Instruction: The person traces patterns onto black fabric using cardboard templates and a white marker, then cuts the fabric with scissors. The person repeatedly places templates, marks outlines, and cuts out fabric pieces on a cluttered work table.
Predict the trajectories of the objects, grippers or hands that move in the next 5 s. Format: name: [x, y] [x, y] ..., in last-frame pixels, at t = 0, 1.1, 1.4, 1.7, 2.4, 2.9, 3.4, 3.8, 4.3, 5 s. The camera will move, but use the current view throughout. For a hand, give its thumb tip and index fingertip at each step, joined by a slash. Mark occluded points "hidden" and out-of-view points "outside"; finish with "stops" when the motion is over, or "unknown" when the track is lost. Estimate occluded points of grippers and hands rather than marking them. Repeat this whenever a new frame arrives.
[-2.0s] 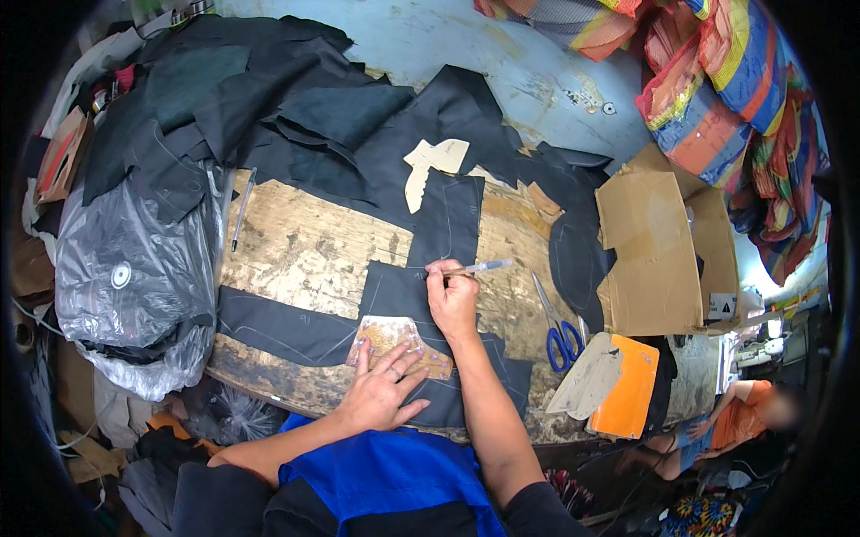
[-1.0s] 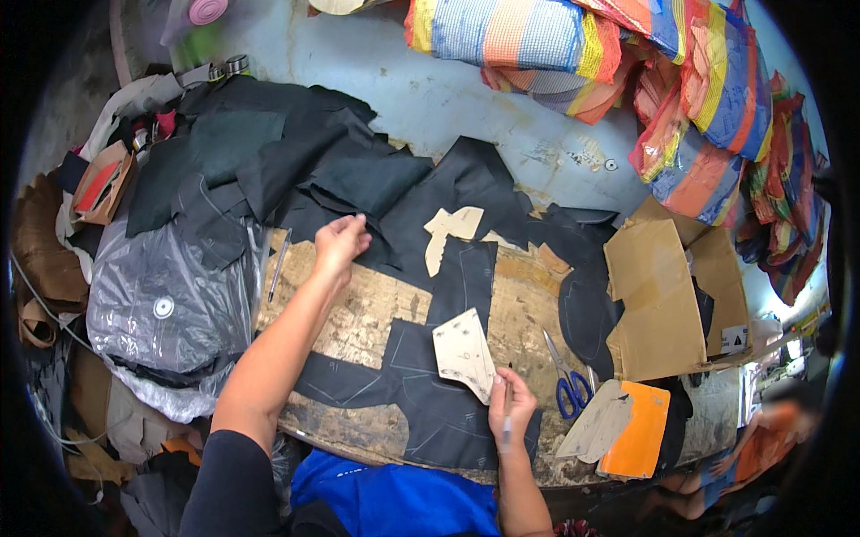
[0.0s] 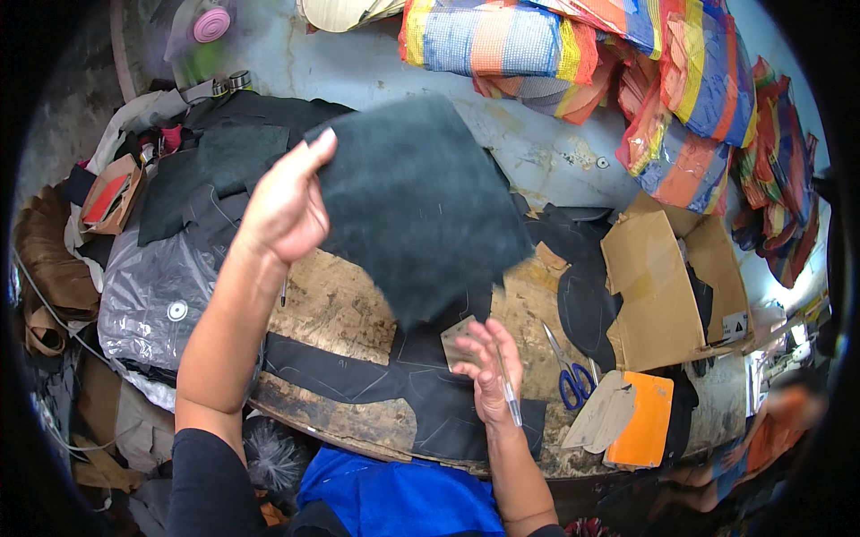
white marker pen: [507, 385] [494, 463] [493, 464] [503, 467] [566, 463] [516, 386] [510, 362] [468, 368] [358, 366] [365, 376]
boot-shaped cardboard template: [460, 344] [460, 344] [460, 344] [460, 344] [460, 344] [460, 344] [489, 329] [408, 335] [320, 369] [322, 367]
long black fabric strip: [417, 208] [422, 395] [416, 397] [427, 392] [417, 396] [392, 387] [375, 371] [360, 370] [405, 396] [405, 396]
left hand: [330, 135]/[359, 132] [398, 349]/[385, 300] [378, 312]/[339, 283] [367, 277]/[359, 265] [292, 399]/[295, 393] [297, 367]/[298, 350] [297, 365]/[294, 343] [293, 393]/[281, 364] [313, 391]/[296, 366] [340, 410]/[334, 377]
right hand: [476, 359]/[483, 332] [486, 451]/[479, 441] [486, 449]/[478, 441] [497, 447]/[494, 441] [555, 453]/[554, 435] [488, 373]/[513, 353] [504, 334]/[514, 326] [430, 346]/[446, 322] [339, 382]/[354, 333] [346, 389]/[359, 354]

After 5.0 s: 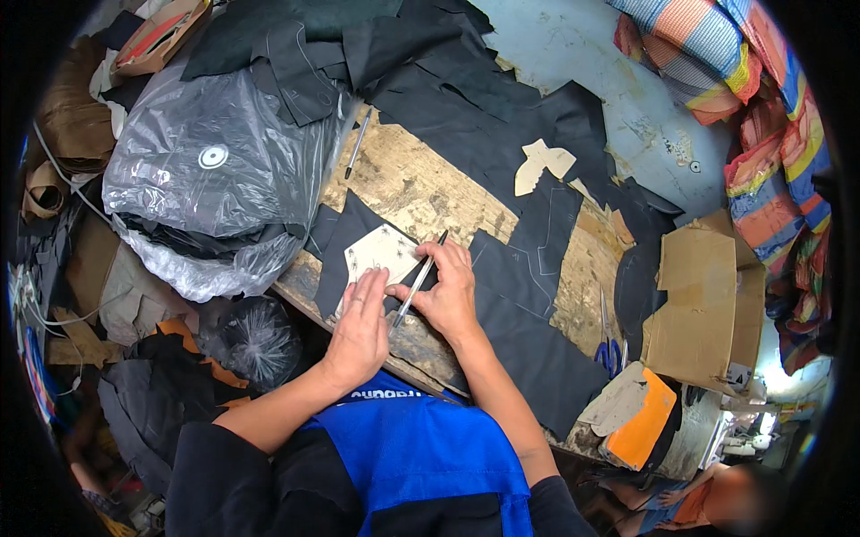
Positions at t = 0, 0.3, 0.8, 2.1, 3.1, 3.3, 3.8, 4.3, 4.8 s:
white marker pen: [419, 279] [427, 280] [434, 295] [555, 257] [559, 263] [558, 262] [559, 262] [561, 263] [610, 278]
boot-shaped cardboard template: [380, 256] [386, 254] [389, 258] [546, 221] [551, 222] [550, 220] [551, 223] [551, 222] [581, 236]
long black fabric strip: [490, 322] [490, 322] [490, 322] [527, 251] [539, 219] [559, 207] [520, 231] [502, 230] [486, 237]
left hand: [381, 312]/[388, 272] [378, 298]/[387, 264] [349, 274]/[334, 241] [364, 219]/[370, 208] [386, 220]/[400, 211] [402, 209]/[416, 193] [386, 228]/[364, 197] [370, 245]/[367, 206] [365, 272]/[365, 246]
right hand: [392, 288]/[421, 252] [400, 282]/[428, 257] [425, 274]/[443, 266] [552, 235]/[572, 238] [547, 241]/[572, 240] [547, 241]/[573, 239] [546, 241]/[571, 240] [547, 241]/[572, 240] [594, 241]/[610, 244]

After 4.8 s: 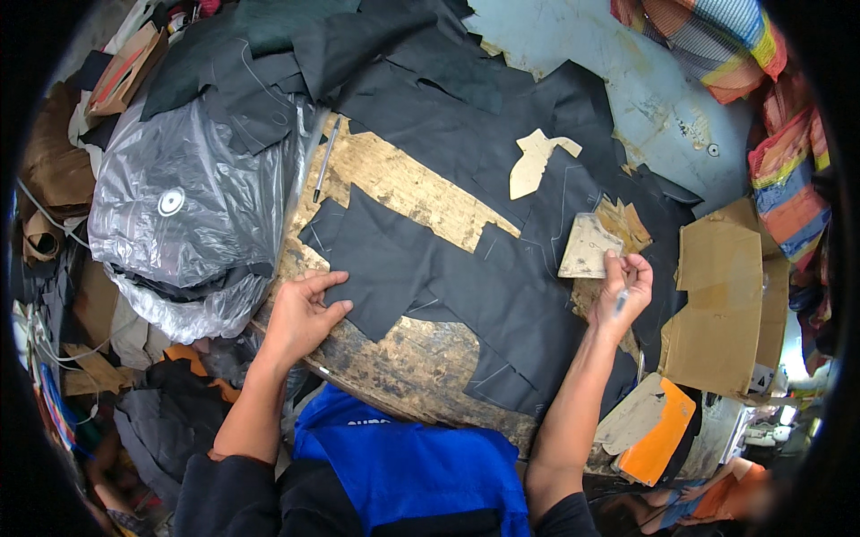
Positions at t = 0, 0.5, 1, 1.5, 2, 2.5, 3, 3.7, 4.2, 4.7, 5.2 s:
white marker pen: [623, 293] [420, 329] [441, 321] [419, 312] [420, 330] [407, 318] [415, 311] [395, 313] [441, 300] [440, 290] [439, 289]
boot-shaped cardboard template: [589, 248] [381, 278] [371, 275] [371, 276] [376, 269] [370, 273] [374, 267] [373, 273] [395, 264] [386, 271] [388, 269]
long black fabric strip: [457, 285] [485, 328] stops
left hand: [347, 306]/[346, 277] [338, 305]/[337, 280] [353, 296]/[344, 255] [348, 277]/[335, 253] [323, 264]/[331, 257] [342, 291]/[337, 266] [347, 300]/[344, 263] [345, 288]/[339, 264] [350, 281]/[372, 262] [360, 313]/[341, 260] [356, 302]/[355, 248]
right hand: [605, 251]/[624, 253] [393, 304]/[421, 287] [409, 297]/[419, 275] [401, 306]/[410, 272] [398, 309]/[405, 294] [402, 291]/[393, 284] [407, 282]/[397, 276] [380, 293]/[393, 270] [406, 273]/[430, 243] [409, 284]/[442, 255] [405, 292]/[438, 253]

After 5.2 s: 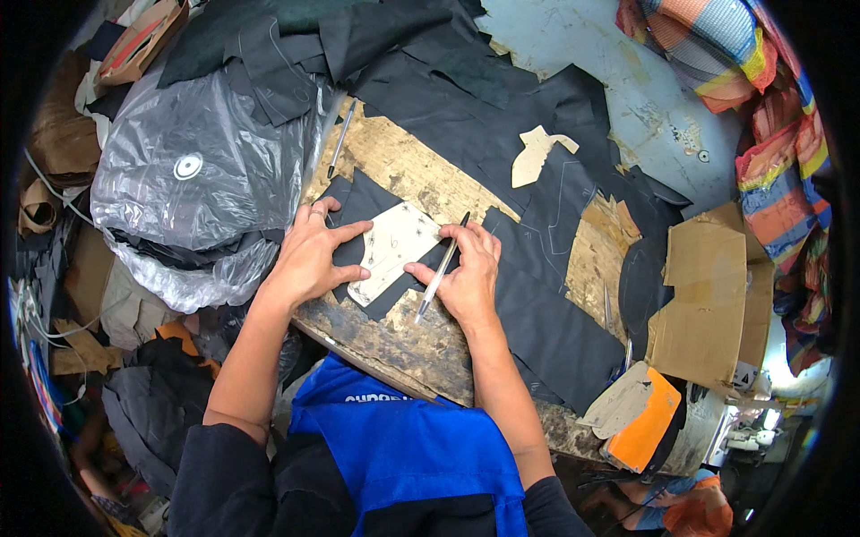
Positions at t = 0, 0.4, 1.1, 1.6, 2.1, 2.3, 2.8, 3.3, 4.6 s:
white marker pen: [442, 267] [436, 267] [437, 266] [453, 271] [452, 270] [451, 270] [452, 274] [405, 279] [447, 179]
left hand: [362, 276]/[364, 225] [395, 297]/[399, 251] [438, 317]/[408, 257] [455, 335]/[419, 267] [459, 335]/[418, 267] [460, 336]/[417, 267] [459, 342]/[441, 287] [450, 333]/[446, 302] [447, 331]/[424, 266]
right hand: [410, 269]/[443, 233] [417, 258]/[434, 235] [423, 252]/[432, 235] [447, 249]/[454, 233] [441, 249]/[450, 233] [443, 247]/[450, 233] [398, 288]/[397, 285] [371, 306]/[377, 299] [413, 193]/[416, 193]

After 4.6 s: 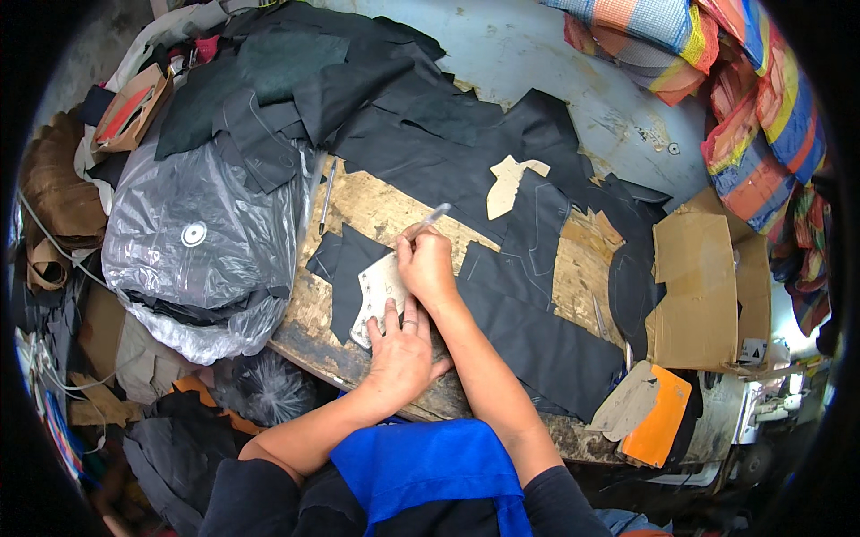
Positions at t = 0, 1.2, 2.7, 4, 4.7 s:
white marker pen: [427, 222] [367, 363] [646, 522] [507, 417] [402, 282]
left hand: [447, 361]/[417, 304] [402, 269]/[402, 287] [431, 342]/[410, 295] [435, 346]/[412, 298] [452, 366]/[426, 317]
right hand: [398, 239]/[401, 238] [376, 347]/[375, 343] outside [445, 408]/[391, 396] [373, 304]/[379, 305]

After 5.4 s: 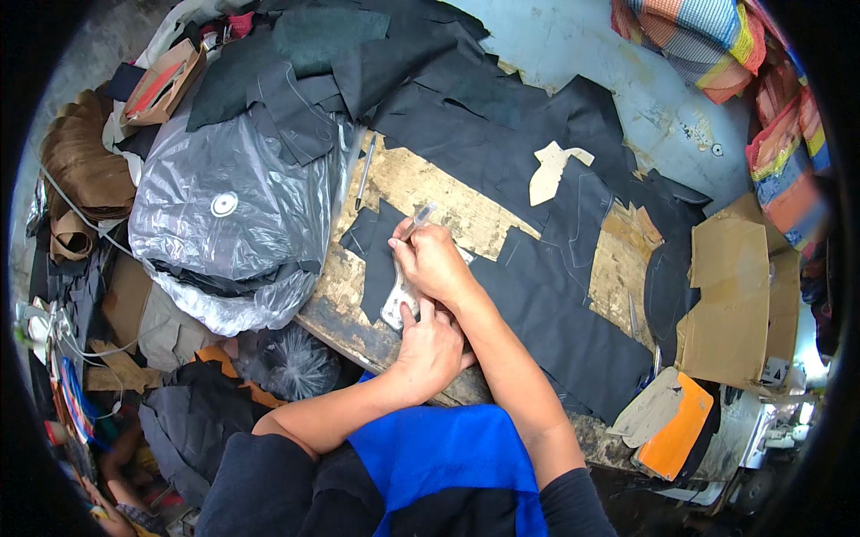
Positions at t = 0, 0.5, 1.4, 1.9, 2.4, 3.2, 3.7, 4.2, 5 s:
white marker pen: [415, 224] [470, 212] [428, 315] [511, 277] [499, 252] [463, 241] [545, 403] [635, 392] [537, 273]
boot-shaped cardboard template: [407, 287] [414, 268] [432, 266] [414, 264] [363, 247] [361, 247] [474, 374] [611, 333] [526, 255]
left hand: [473, 357]/[449, 313] [468, 343]/[445, 281] [426, 284]/[420, 243] [405, 277]/[374, 241] [374, 249]/[340, 232] [366, 247]/[335, 236] [445, 386]/[453, 379] [407, 280]/[365, 227] [389, 260]/[370, 221]
right hand: [393, 241]/[398, 241] [438, 219]/[440, 218] [408, 315]/[411, 314] [469, 262]/[463, 259] [452, 246]/[452, 250] [424, 244]/[430, 245] [509, 382]/[509, 349] [629, 347]/[664, 329] [524, 269]/[532, 228]

